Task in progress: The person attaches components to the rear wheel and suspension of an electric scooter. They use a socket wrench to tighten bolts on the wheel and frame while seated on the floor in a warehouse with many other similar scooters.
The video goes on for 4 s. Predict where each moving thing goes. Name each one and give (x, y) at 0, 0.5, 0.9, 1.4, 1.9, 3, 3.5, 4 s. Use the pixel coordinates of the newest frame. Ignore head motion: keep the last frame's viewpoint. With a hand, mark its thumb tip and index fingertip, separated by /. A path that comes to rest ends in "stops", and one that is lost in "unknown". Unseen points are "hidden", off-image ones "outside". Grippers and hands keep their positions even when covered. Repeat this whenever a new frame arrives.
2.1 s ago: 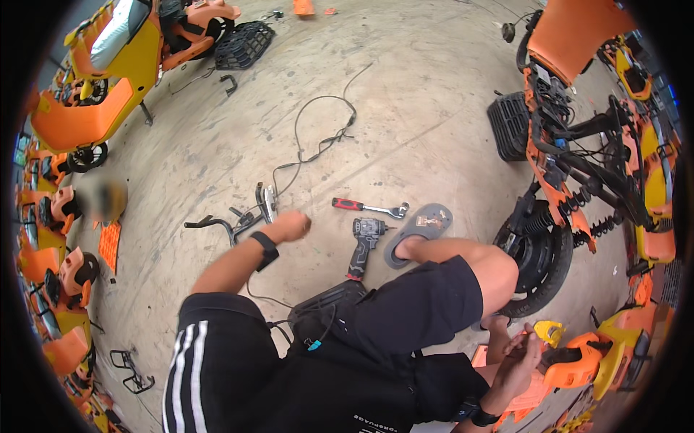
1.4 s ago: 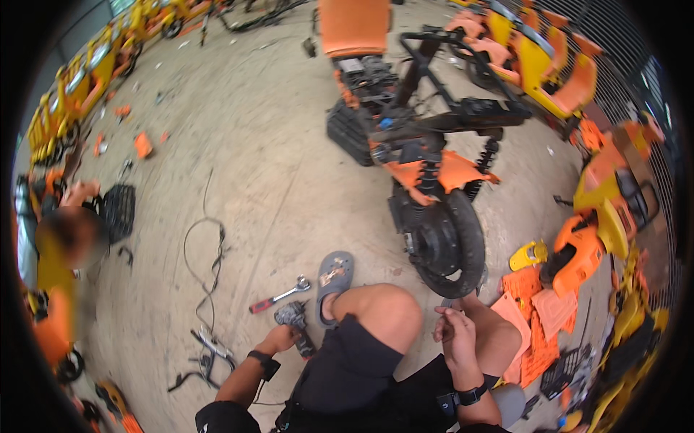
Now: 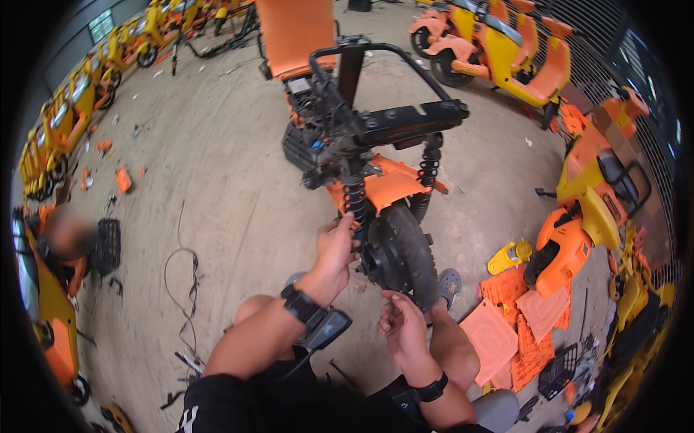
left hand: (352, 215)/(353, 225) (316, 193)/(299, 192) (349, 157)/(334, 138) (358, 138)/(351, 119) (332, 139)/(323, 125) (344, 169)/(342, 164) (341, 170)/(337, 166) (343, 163)/(333, 155)

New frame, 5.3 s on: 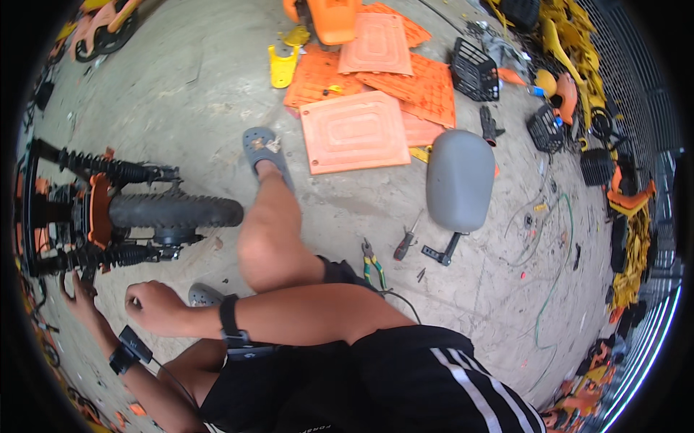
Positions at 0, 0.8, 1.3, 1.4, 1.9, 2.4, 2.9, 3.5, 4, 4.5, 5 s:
left hand: (73, 273)/(64, 272) (79, 274)/(62, 272) (85, 274)/(67, 273) (85, 275)/(68, 274) (88, 274)/(69, 273) (89, 274)/(70, 273) (89, 272)/(70, 269) (96, 271)/(74, 275) unknown
right hand: (132, 306)/(134, 305) (131, 285)/(135, 286) (151, 280)/(151, 282) (150, 287)/(151, 288) (155, 286)/(156, 289) (154, 288)/(155, 290) (156, 285)/(156, 287) (166, 279)/(164, 284) (181, 210)/(180, 214) (209, 155)/(210, 154) (219, 119)/(221, 120)

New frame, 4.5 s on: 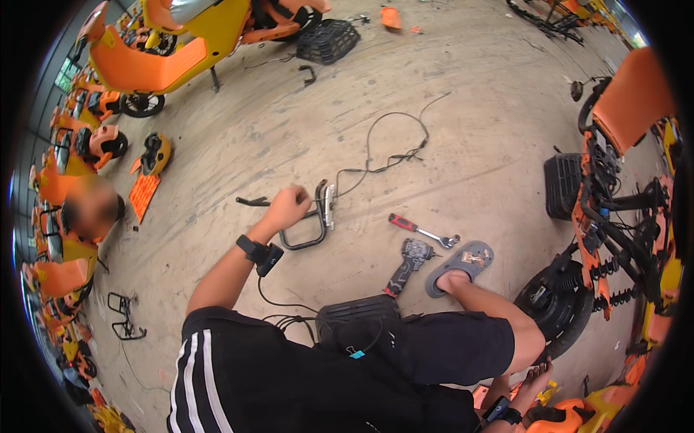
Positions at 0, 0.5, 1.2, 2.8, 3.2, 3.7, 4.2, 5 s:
white plate with black cable: (330, 206) (330, 206) (329, 202) (440, 69) (432, 179) (382, 219) (362, 216) (362, 216)
left hand: (309, 201)/(304, 202) (313, 250)/(314, 248) (329, 224)/(320, 222) (396, 83)/(400, 93) (411, 180)/(408, 185) (370, 225)/(364, 226) (404, 236)/(402, 232) (455, 282)/(463, 284)
right hand: (552, 362)/(550, 356) (560, 386)/(558, 379) (527, 411)/(548, 399) (543, 405)/(545, 396) (544, 407)/(546, 398) (542, 409)/(541, 402) (546, 400)/(545, 395) (545, 390)/(543, 384)

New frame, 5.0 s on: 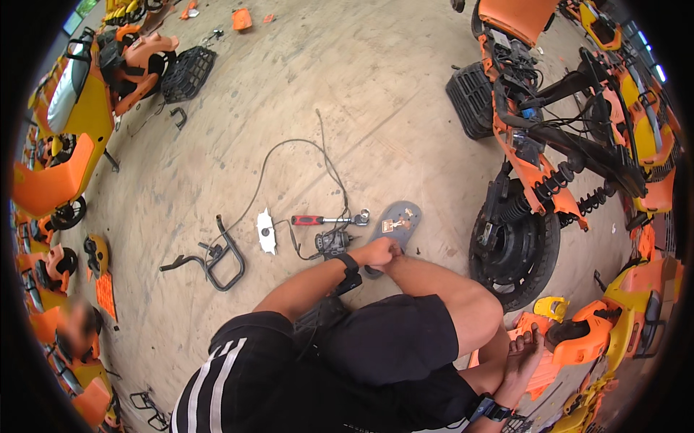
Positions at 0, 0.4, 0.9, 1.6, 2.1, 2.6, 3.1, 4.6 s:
left hand: (388, 255)/(399, 253) (385, 253)/(395, 255) (380, 255)/(392, 259) (370, 286)/(400, 270) (378, 277)/(391, 269) (390, 268)/(392, 265) (382, 270)/(387, 260) (395, 283)/(401, 259)
right hand: (540, 331)/(535, 325) (539, 339)/(535, 331) (540, 344)/(535, 337) (545, 347)/(541, 339) stops

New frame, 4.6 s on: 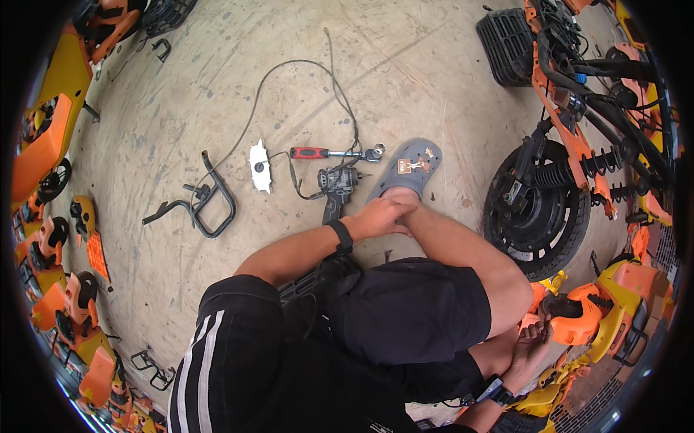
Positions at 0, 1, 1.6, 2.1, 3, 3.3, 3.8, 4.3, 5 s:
left hand: (408, 233)/(416, 205) (412, 242)/(430, 207) (419, 252)/(451, 221) (409, 242)/(441, 208) (393, 184)/(402, 172) (565, 167)/(550, 177) (552, 209)/(549, 220) (557, 215)/(553, 224) (549, 169)/(549, 183)
right hand: (551, 324)/(548, 316) (551, 328)/(549, 317) (547, 335)/(545, 325) (551, 332)/(548, 320) (546, 324)/(543, 317) (544, 320)/(539, 315) (508, 387)/(502, 381) (394, 371)/(391, 368) (366, 331)/(363, 330)

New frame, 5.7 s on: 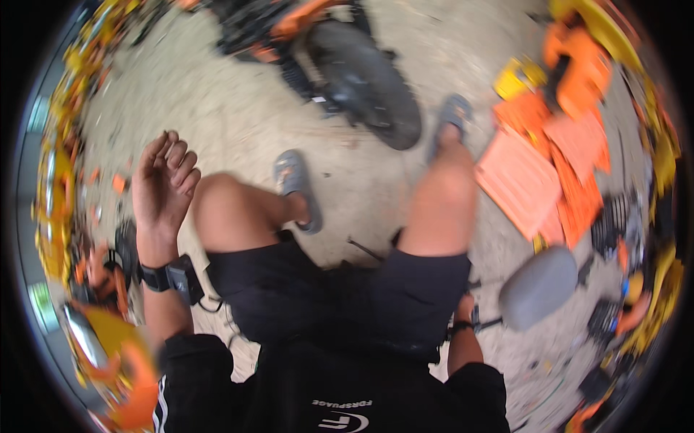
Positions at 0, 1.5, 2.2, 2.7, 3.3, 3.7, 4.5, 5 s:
ratchet socket wrench with red handle: (272, 223) (272, 223) (272, 223) (272, 223) (268, 226) (268, 226) (115, 224) (222, 136)
left hand: (164, 135)/(177, 138) (324, 270)/(322, 281) (280, 221)/(273, 212) (266, 318)/(263, 316) (265, 243)/(261, 237) (263, 239)/(258, 234) (124, 253)/(125, 245) (222, 119)/(219, 126)
right hand: (461, 281)/(459, 290) (457, 212)/(459, 217) (478, 194)/(477, 197) (456, 130)/(455, 133) (447, 122)/(446, 124) (467, 166)/(464, 164) (349, 202)/(334, 193) (375, 104)/(393, 64)

